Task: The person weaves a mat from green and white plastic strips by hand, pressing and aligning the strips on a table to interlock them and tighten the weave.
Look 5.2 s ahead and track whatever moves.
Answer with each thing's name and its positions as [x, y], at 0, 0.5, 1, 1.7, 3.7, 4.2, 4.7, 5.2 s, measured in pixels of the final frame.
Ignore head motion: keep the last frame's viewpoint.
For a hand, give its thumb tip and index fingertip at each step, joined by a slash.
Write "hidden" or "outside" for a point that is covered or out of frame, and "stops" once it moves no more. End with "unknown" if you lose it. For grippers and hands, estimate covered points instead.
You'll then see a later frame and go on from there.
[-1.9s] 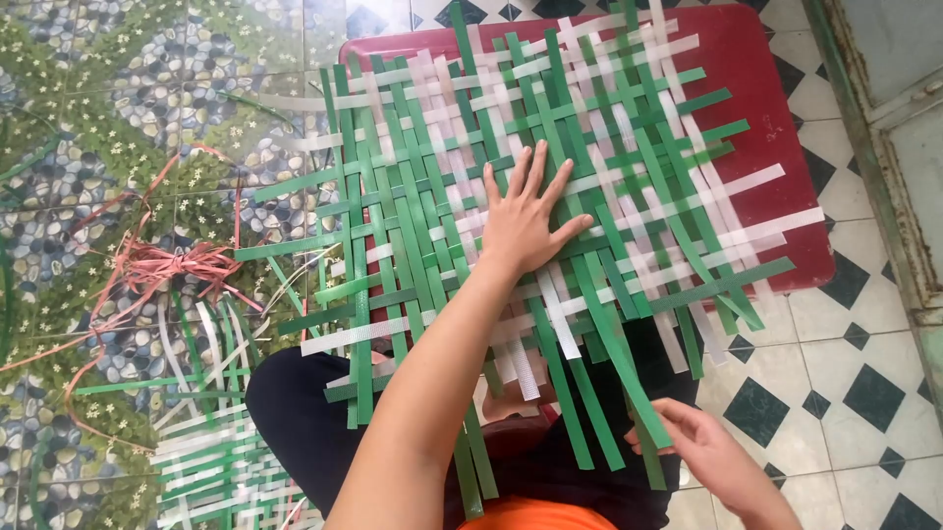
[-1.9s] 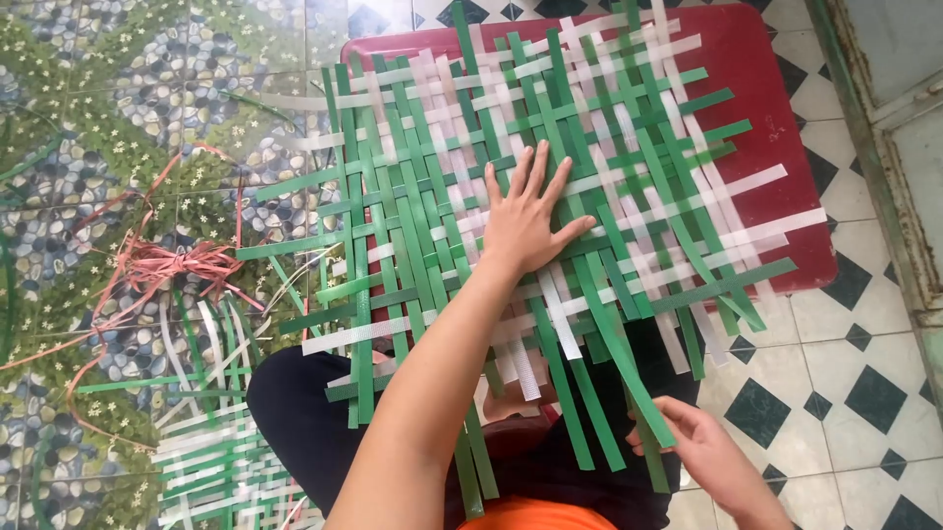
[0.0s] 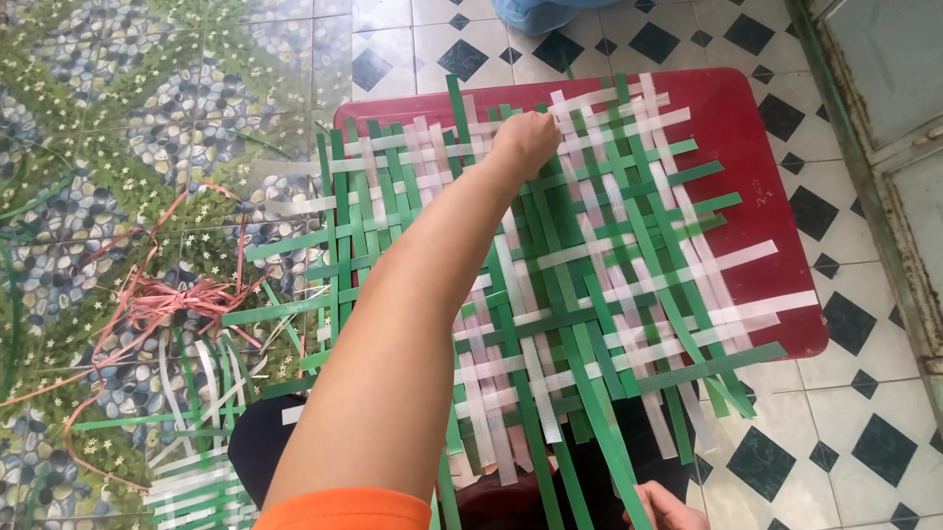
green and white woven mat: [519, 287] [519, 286] [520, 285] [521, 284] [503, 284] [518, 281] [499, 264] [485, 260]
long green plastic strip: hidden [584, 375] [585, 374] [587, 389] hidden hidden hidden outside
left hand: [533, 157]/[540, 145] [526, 158]/[522, 148] [528, 157]/[526, 146] [530, 152]/[527, 140] [521, 159]/[519, 150] [583, 382]/[625, 331] [593, 340]/[625, 281] [600, 286]/[597, 226]

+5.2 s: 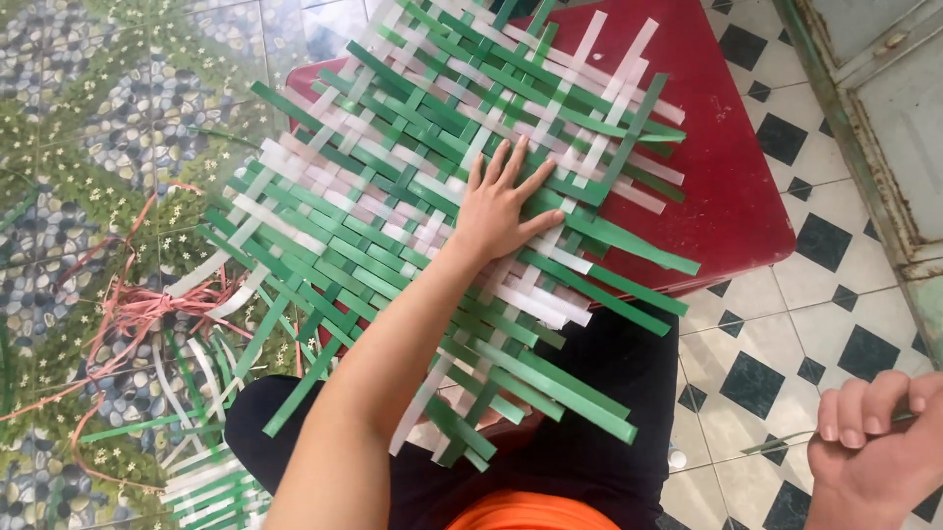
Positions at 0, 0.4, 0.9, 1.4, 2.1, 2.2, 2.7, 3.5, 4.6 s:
green and white woven mat: [449, 206] [438, 204] [431, 213] [431, 218] stops
long green plastic strip: [884, 423] [869, 426] [803, 327] [680, 163] [807, 180] [803, 179] [810, 192] [717, 292] [625, 270]
left hand: [563, 216]/[555, 158] [560, 186]/[534, 134] [559, 195]/[540, 154] [582, 201]/[547, 146] [576, 165]/[550, 127] [562, 163]/[547, 127] [583, 169]/[554, 133] [602, 260]/[569, 183] [564, 339]/[569, 239]
right hand: [925, 375]/[914, 414] [911, 375]/[897, 407] [842, 274]/[815, 305] [668, 241]/[636, 232] [738, 287]/[726, 277] [736, 284]/[722, 275] [747, 296]/[736, 276] [713, 382]/[687, 373] [633, 319]/[618, 350]

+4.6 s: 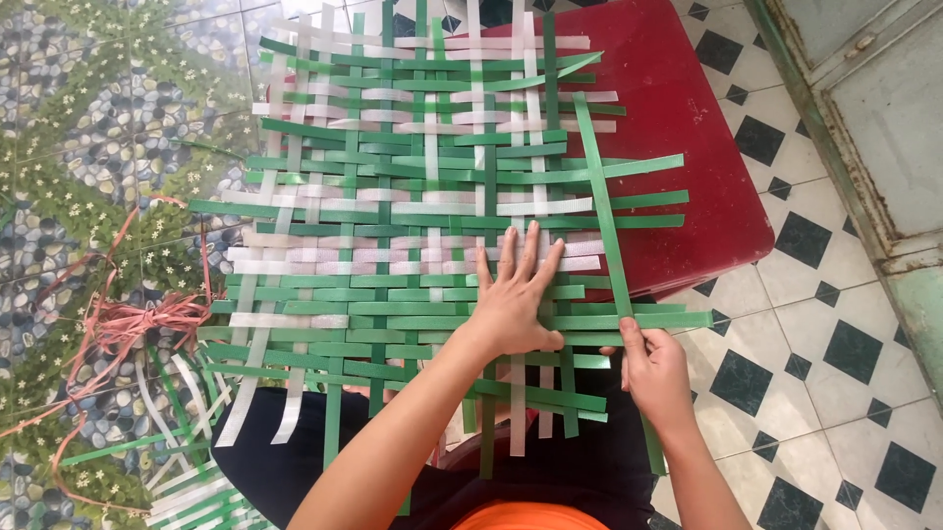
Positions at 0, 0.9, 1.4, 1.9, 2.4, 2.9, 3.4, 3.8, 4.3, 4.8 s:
long green plastic strip: [616, 272] [627, 259] [635, 252] [634, 249] [632, 239] [648, 272] [625, 277] [776, 271] [694, 373] [663, 241]
left hand: [556, 342]/[559, 242] [574, 293]/[553, 242] [571, 293]/[553, 240] [567, 299]/[569, 234] [577, 290]/[563, 223] [588, 214]/[558, 160] [581, 151]/[556, 115] [570, 133]/[546, 81] [565, 375]/[563, 343] [579, 425]/[580, 368]
right hand: [625, 320]/[611, 352] [623, 300]/[619, 335] [610, 312]/[621, 333] [611, 322]/[622, 335] [611, 308]/[641, 339] [661, 335]/[645, 329] [643, 356]/[630, 377] [776, 353]/[701, 355] [714, 362]/[701, 345] [646, 328]/[646, 319]

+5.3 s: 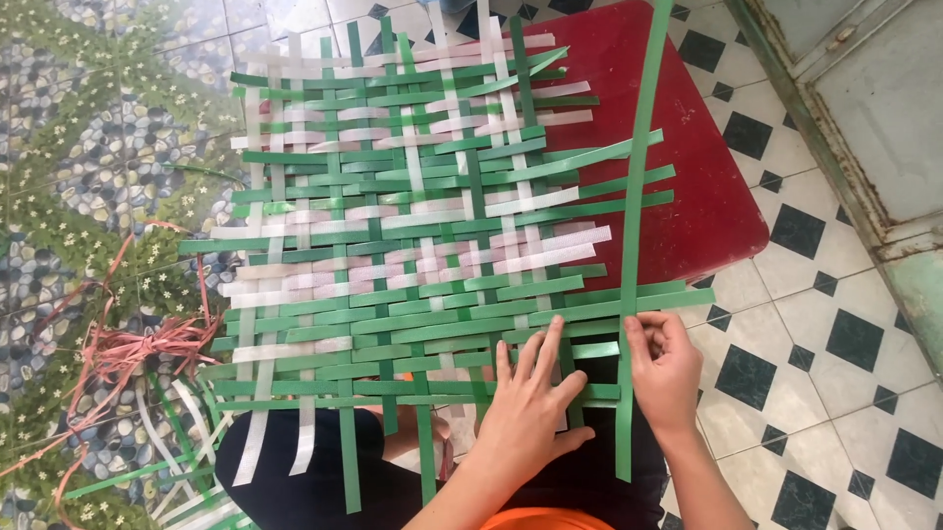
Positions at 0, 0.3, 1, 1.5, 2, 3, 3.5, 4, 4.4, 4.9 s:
long green plastic strip: [632, 243] [613, 254] [624, 248] [653, 255] [613, 264] [603, 271] [617, 265] [720, 256] [721, 260] [587, 276]
left hand: [587, 434]/[572, 390] [590, 435]/[578, 383] [580, 364]/[572, 358] [581, 347]/[572, 332] [595, 361]/[553, 292] [556, 327]/[545, 302] [568, 329]/[545, 313] [560, 315]/[553, 321] [570, 312]/[552, 325] [560, 336]/[552, 312]
right hand: [628, 321]/[632, 327] [624, 335]/[629, 332] [619, 343]/[620, 342] [636, 340]/[630, 346] [625, 339]/[606, 349] [591, 356]/[593, 363] [606, 360]/[601, 375] [626, 360]/[618, 373] [629, 356]/[619, 366] [582, 366]/[618, 390]

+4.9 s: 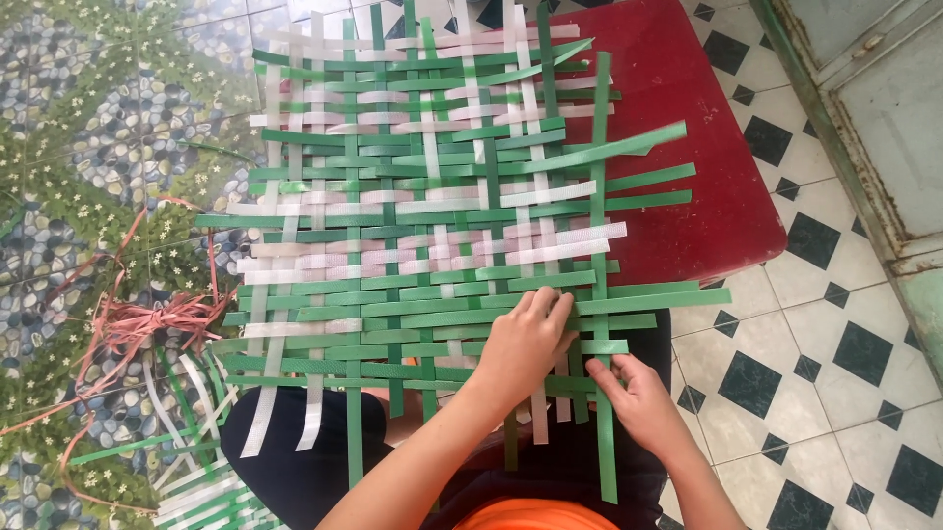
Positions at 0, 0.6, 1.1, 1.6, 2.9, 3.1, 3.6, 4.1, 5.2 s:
long green plastic strip: [600, 272] [617, 265] [663, 250] [581, 268] [586, 256] [595, 250] [599, 252] [602, 252] [580, 265]
left hand: [569, 331]/[563, 307] [559, 335]/[564, 301] [562, 337]/[570, 296] [567, 337]/[565, 303] [576, 250]/[564, 233] [572, 240]/[558, 232] [567, 239]/[554, 230] [567, 241]/[555, 228] [586, 204]/[547, 168]
right hand: [590, 362]/[625, 388] [597, 363]/[594, 380] [607, 361]/[614, 387] [592, 357]/[595, 387] [587, 251]/[591, 260] [597, 251]/[598, 261] [600, 254]/[601, 263] [603, 251]/[604, 260] [638, 141]/[689, 136]

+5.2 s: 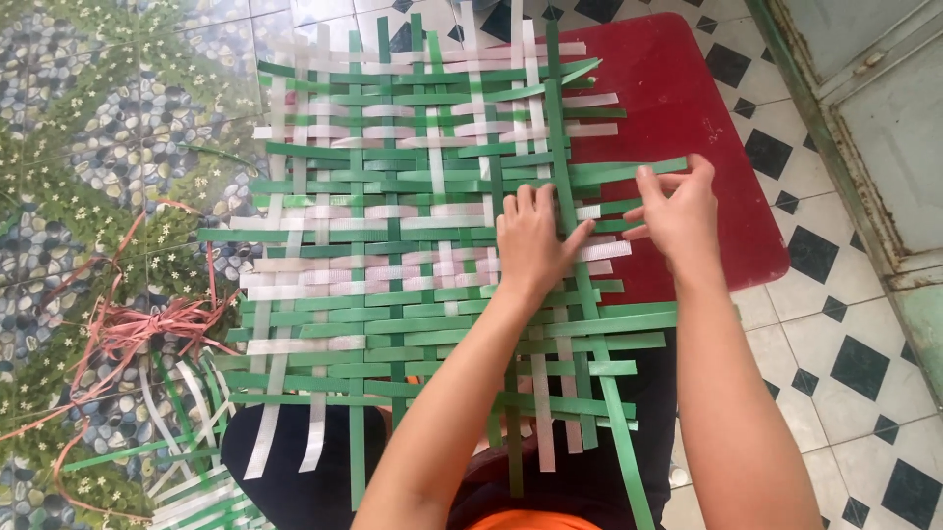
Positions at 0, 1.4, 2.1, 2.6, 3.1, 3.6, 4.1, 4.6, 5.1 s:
long green plastic strip: [584, 287] [583, 288] [586, 291] [584, 285] [582, 279] [585, 271] [583, 274] [576, 272] [573, 260]
left hand: [590, 226]/[551, 190] [575, 226]/[562, 189] [580, 230]/[561, 188] [570, 217]/[553, 180] [568, 230]/[555, 182] [586, 225]/[560, 186] [572, 227]/[562, 183] stops
right hand: [643, 167]/[694, 162] [631, 95]/[635, 101] [617, 136]/[626, 119] [540, 141]/[551, 147] [549, 120]/[555, 133] [557, 112]/[571, 114] [560, 102]/[565, 110] [587, 58]/[598, 77] [572, 24]/[567, 26]

